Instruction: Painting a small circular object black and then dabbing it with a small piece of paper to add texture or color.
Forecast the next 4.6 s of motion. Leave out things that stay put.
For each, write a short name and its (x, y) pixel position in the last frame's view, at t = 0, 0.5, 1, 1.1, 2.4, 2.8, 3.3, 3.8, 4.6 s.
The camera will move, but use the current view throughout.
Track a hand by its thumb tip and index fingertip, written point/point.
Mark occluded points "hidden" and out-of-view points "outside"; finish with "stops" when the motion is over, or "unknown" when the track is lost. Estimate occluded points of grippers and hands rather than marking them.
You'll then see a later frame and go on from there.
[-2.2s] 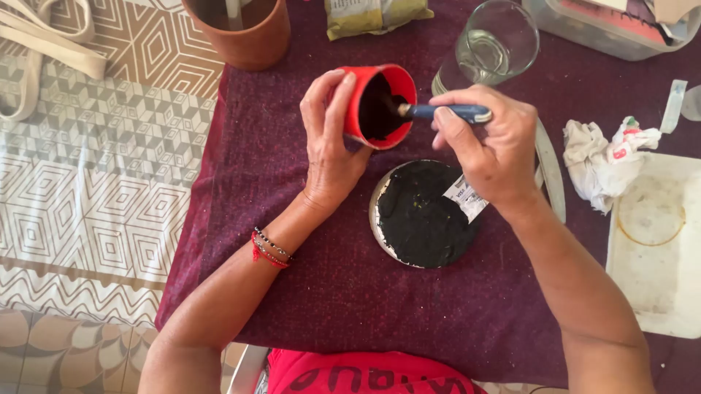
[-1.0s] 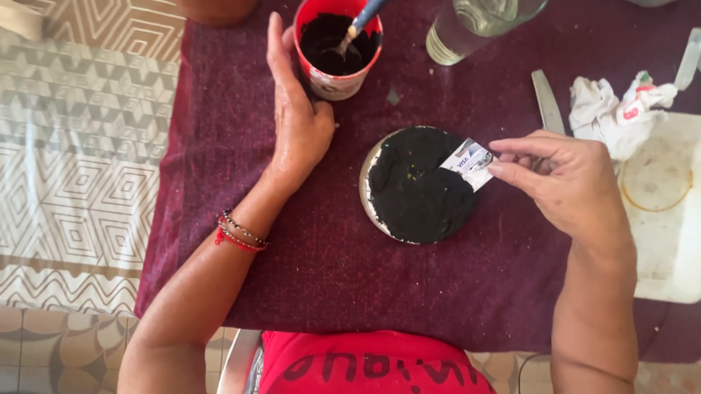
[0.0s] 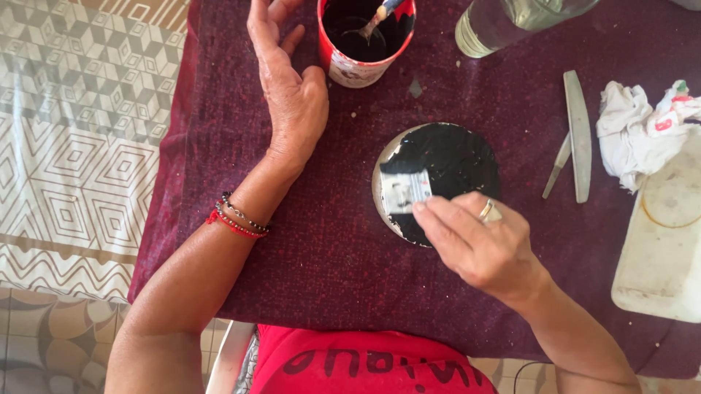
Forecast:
small white Visa card piece: (405, 189) (438, 159) (424, 212) (439, 206) (467, 127) (517, 166) (495, 131) (537, 125) (402, 203)
right hand: (418, 202)/(418, 207) (463, 162)/(458, 169) (448, 228)/(445, 232) (472, 215)/(469, 214) (484, 122)/(485, 114) (528, 167)/(534, 158) (500, 133)/(506, 121) (553, 124)/(555, 109) (409, 220)/(406, 218)

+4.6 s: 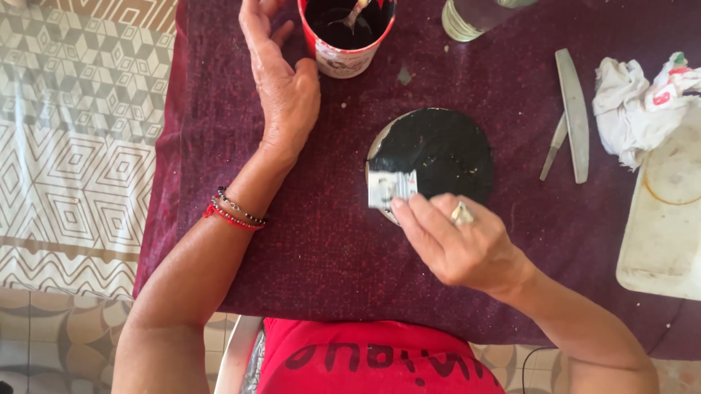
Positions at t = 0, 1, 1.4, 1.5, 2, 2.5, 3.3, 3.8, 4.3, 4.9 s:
small white Visa card piece: (391, 187) (415, 204) (429, 243) (436, 248) (478, 180) (458, 167) (480, 245) (488, 216) (522, 196) (491, 217)
left hand: (300, 74)/outside (297, 70)/(274, 2) (297, 70)/outside (295, 70)/outside (298, 70)/outside (300, 71)/outside (297, 69)/outside (303, 67)/outside (303, 63)/outside (301, 72)/outside
right hand: (400, 204)/(397, 202) (430, 216)/(427, 221) (452, 260)/(440, 259) (458, 265)/(447, 264) (501, 194)/(496, 194) (469, 177)/(475, 178) (497, 256)/(501, 262) (491, 234)/(496, 234) (523, 222)/(528, 220) (509, 244)/(512, 239)

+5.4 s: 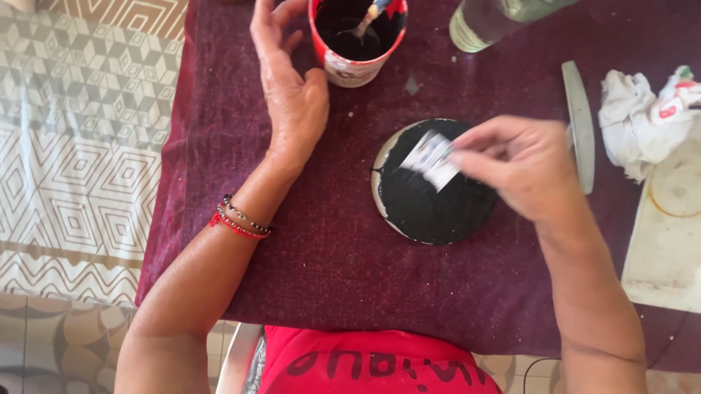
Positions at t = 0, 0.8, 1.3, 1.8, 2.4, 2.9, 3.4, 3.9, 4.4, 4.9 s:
small white Visa card piece: (432, 161) (481, 125) (441, 190) (430, 214) (448, 206) (460, 209) (471, 216) (477, 221) (489, 209) (512, 144)
left hand: (312, 84)/outside (307, 94)/(264, 4) (311, 83)/(307, 49) (312, 83)/(310, 47) (312, 81)/(311, 43) (312, 80)/(311, 42) (312, 79)/(310, 47) stops
right hand: (450, 161)/(451, 148) (500, 122)/(507, 120) (466, 189)/(472, 194) (444, 214)/(463, 216) (466, 206)/(480, 205) (479, 206)/(496, 211) (495, 206)/(506, 219) (491, 212)/(511, 218) (505, 199)/(521, 201) (533, 135)/(571, 131)

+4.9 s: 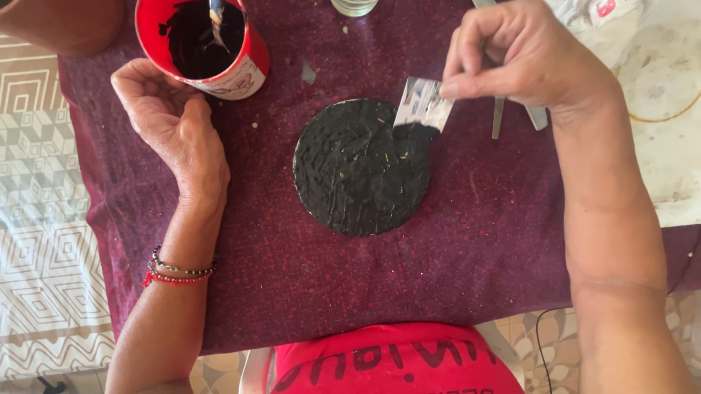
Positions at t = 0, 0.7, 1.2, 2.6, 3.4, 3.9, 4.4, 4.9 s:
small white Visa card piece: (423, 108) (416, 76) (409, 71) (401, 74) (386, 72) (325, 136) (332, 133) (352, 166)
left hand: (195, 110)/(167, 81) (195, 109)/(170, 83) (195, 107)/(167, 81) (195, 109)/(165, 76) (249, 125)/(279, 124) (279, 115)/(306, 101) (277, 114)/(307, 108) (280, 118)/(306, 103)
right hand: (443, 91)/(477, 76) (440, 62)/(476, 50) (435, 64)/(470, 44) (429, 63)/(471, 54) (411, 63)/(403, 45) (353, 136)/(346, 137) (360, 137)/(352, 135) (374, 165)/(367, 174)

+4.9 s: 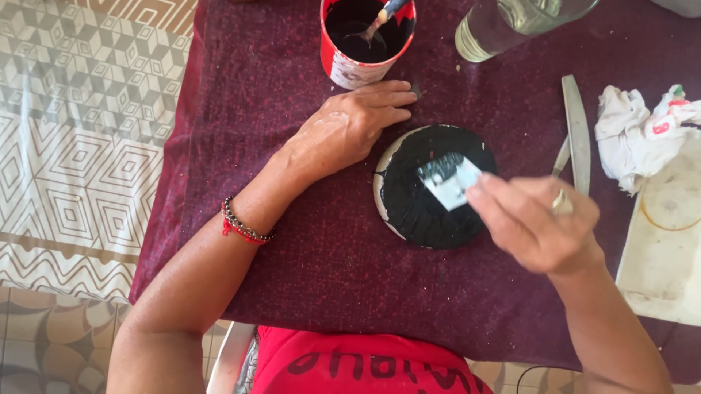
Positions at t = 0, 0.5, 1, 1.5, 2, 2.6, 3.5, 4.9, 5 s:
small white Visa card piece: (450, 181) (434, 210) (399, 206) (415, 206) (431, 166) (433, 234) (458, 205) (466, 150) (467, 167)
right hand: (470, 185)/(466, 191) (462, 215)/(449, 221) (447, 222)/(421, 215) (454, 224)/(441, 211) (454, 171)/(453, 175) (463, 258)/(454, 244) (481, 219)/(469, 219) (478, 174)/(473, 171) (482, 191)/(474, 187)

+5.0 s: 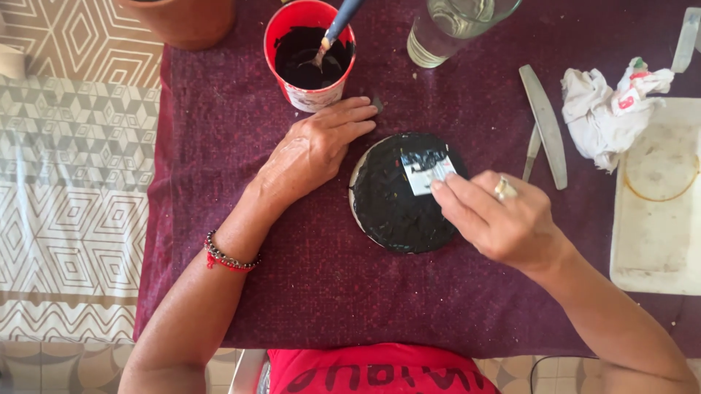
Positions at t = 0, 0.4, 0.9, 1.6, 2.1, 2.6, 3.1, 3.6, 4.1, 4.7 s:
small white Visa card piece: (427, 171) (449, 114) (462, 168) (492, 162) (459, 219) (461, 211) (471, 192) (431, 256) (394, 157) (372, 171)
right hand: (445, 192)/(438, 189) (474, 114)/(471, 107) (488, 188)/(485, 183) (517, 181)/(516, 171) (469, 253)/(461, 243) (467, 241)/(465, 233) (487, 207)/(489, 203) (444, 279)/(443, 274) (419, 146)/(409, 150) (405, 170)/(386, 171)

